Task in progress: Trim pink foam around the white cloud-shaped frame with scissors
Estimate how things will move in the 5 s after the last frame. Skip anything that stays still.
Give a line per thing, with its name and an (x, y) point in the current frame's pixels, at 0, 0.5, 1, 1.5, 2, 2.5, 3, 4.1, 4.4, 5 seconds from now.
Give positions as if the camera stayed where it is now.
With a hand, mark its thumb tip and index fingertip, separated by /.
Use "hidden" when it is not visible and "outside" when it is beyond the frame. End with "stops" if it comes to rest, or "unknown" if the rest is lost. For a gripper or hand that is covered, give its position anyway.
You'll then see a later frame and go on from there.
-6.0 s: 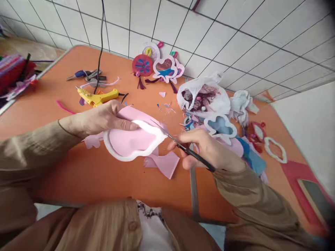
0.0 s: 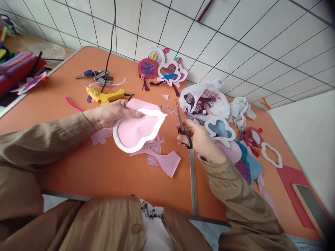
pink foam with white cloud-shaped frame: (138, 127) (142, 136) (142, 137) (147, 139) (148, 144) (149, 139) (149, 137) (149, 138) stops
black-handled scissors: (182, 128) (178, 141) (180, 152) (175, 161) (186, 183) (178, 175) (174, 164) (172, 160) (170, 159) (181, 136)
left hand: (145, 107)/(146, 110) (148, 124)/(148, 125) (148, 127)/(146, 126) (152, 130)/(149, 128) (154, 136)/(152, 132) (154, 131)/(151, 129) (151, 128)/(150, 128) (151, 128)/(150, 130) (151, 127)/(149, 129) (155, 132)/(148, 135)
right hand: (172, 137)/(178, 130) (173, 145)/(165, 136) (172, 152)/(166, 142) (167, 161)/(164, 151) (173, 166)/(167, 150) (167, 166)/(166, 155) (166, 163)/(163, 153) (161, 161)/(163, 154) (159, 159)/(162, 153) (171, 137)/(179, 131)

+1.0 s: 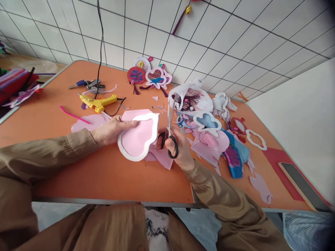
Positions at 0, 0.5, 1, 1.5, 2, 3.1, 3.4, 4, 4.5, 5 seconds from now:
pink foam with white cloud-shaped frame: (138, 134) (142, 135) (143, 139) (144, 135) (144, 134) (144, 135) (143, 134) (143, 135) (145, 137) (146, 137)
black-handled scissors: (169, 135) (167, 145) (177, 158) (171, 155) (167, 148) (165, 147) (164, 146) (172, 129) (173, 139) (166, 152)
left hand: (141, 122)/(141, 124) (146, 125)/(143, 125) (148, 130)/(146, 129) (147, 125)/(145, 126) (145, 124)/(144, 126) (145, 124)/(144, 127) (145, 123)/(144, 127) (148, 125)/(143, 130) (148, 127)/(143, 133) (149, 130)/(143, 135)
right hand: (164, 140)/(160, 136) (162, 149)/(159, 145) (168, 153)/(162, 143) (163, 154)/(161, 148) (161, 152)/(159, 147) (157, 152)/(159, 148) (154, 151)/(158, 147) (165, 133)/(172, 128) (170, 142)/(173, 138) (169, 125)/(166, 118)

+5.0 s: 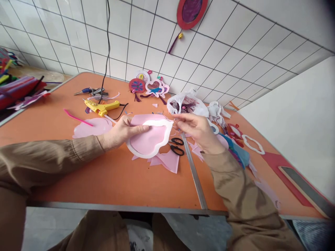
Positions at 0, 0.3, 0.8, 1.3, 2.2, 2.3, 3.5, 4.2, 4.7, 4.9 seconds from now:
pink foam with white cloud-shaped frame: (149, 135) (149, 137) (149, 136) (158, 116) (153, 116) (153, 116) (151, 120) (150, 122) (149, 128) (149, 128)
left hand: (153, 128)/(146, 135) (156, 131)/(142, 138) (160, 130)/(139, 138) (143, 112)/(145, 119) (144, 109)/(146, 113) (142, 106)/(146, 112) (149, 107)/(142, 120) (150, 105)/(140, 120) (145, 112)/(145, 118) (143, 113)/(146, 118)
right hand: (171, 125)/(168, 120) (155, 132)/(156, 125) (152, 128)/(163, 131) (169, 110)/(177, 113) (167, 113)/(169, 113) (166, 114)/(169, 114) (165, 117)/(170, 121) (164, 117)/(169, 122) (159, 121)/(163, 120) (159, 121)/(163, 120)

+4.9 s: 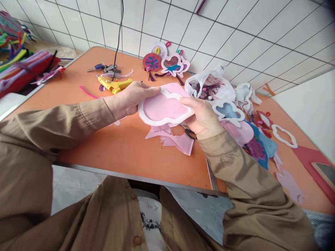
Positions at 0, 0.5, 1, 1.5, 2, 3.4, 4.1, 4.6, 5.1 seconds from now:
left hand: (159, 89)/(162, 96) (158, 89)/(161, 96) (161, 87)/(163, 92) (159, 86)/(162, 94) (166, 81)/(159, 91) (173, 88)/(167, 95) (171, 99)/(164, 100) (169, 100)/(159, 103) (170, 97)/(160, 99)
right hand: (176, 100)/(181, 99) (176, 99)/(180, 100) (177, 100)/(179, 96) (177, 99)/(178, 97) (179, 98)/(183, 99) (179, 99)/(182, 102) (174, 104)/(178, 106) (173, 103)/(180, 109) (203, 82)/(185, 102)

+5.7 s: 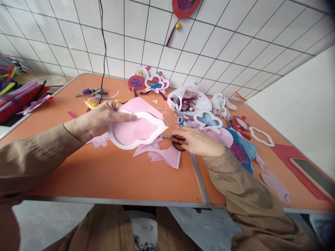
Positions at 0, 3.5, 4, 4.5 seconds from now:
pink foam with white cloud-shaped frame: (137, 126) hidden hidden (140, 146)
black-handled scissors: (175, 140) (176, 154) stops
right hand: (181, 143)/(170, 138) (179, 181)/(162, 159) (176, 178)/(162, 158) (175, 178)/(168, 161)

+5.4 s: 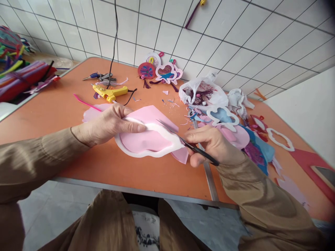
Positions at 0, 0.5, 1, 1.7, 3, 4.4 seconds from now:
black-handled scissors: (188, 145) (189, 145) (193, 144) (194, 141) (181, 140) (178, 141)
left hand: (146, 130)/(140, 133) (145, 131)/(133, 135) (147, 133)/(135, 134) (148, 130)/(137, 130) (151, 137)/(138, 134) (152, 138)/(140, 137)
right hand: (187, 171)/(186, 155) (187, 171)/(187, 155) (193, 170)/(179, 148) (193, 170)/(180, 146) (176, 164)/(183, 150) (177, 165)/(180, 152)

